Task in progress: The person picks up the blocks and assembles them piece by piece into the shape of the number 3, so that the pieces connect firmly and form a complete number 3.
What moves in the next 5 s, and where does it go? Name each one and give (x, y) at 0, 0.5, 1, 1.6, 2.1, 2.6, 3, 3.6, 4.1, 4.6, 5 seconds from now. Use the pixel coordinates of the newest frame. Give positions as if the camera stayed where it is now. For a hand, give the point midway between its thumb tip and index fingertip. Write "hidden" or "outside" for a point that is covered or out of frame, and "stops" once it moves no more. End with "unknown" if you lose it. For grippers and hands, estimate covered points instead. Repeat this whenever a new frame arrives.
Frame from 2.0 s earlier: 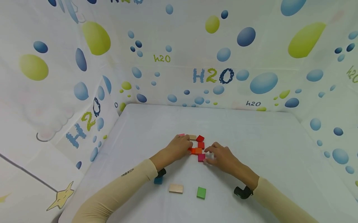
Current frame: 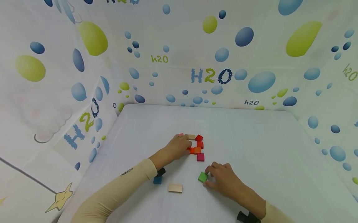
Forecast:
green square block: (203, 177) (202, 170) (201, 167) stops
plain wooden rectangular block: (176, 188) (176, 188) (176, 188) (176, 188) (176, 188) (176, 188) (176, 188) (176, 188) (175, 187) (181, 182) (185, 175)
right hand: (201, 181) (200, 174) (198, 170) (198, 169) (199, 169) (199, 167) (190, 173) (173, 190) (175, 189) (180, 183) (184, 177)

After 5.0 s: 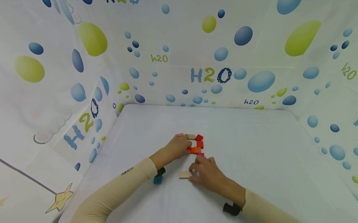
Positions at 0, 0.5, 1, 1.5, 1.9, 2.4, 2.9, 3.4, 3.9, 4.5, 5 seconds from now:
plain wooden rectangular block: (186, 175) (188, 168) stops
right hand: (185, 176) (188, 171) (189, 170) (190, 169) (190, 169) (191, 154) (188, 153) (175, 167) (160, 176) (155, 173) (156, 174)

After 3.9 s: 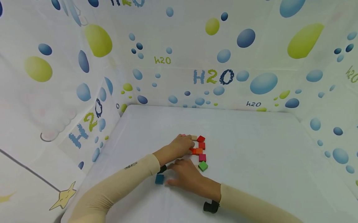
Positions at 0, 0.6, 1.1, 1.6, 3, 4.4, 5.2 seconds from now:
blue square block: (160, 179) (159, 178) (159, 177) (158, 177) (171, 170) (181, 167) (181, 167)
right hand: (162, 177) (156, 174) (157, 174) (158, 174) (168, 171) (177, 168) (178, 169)

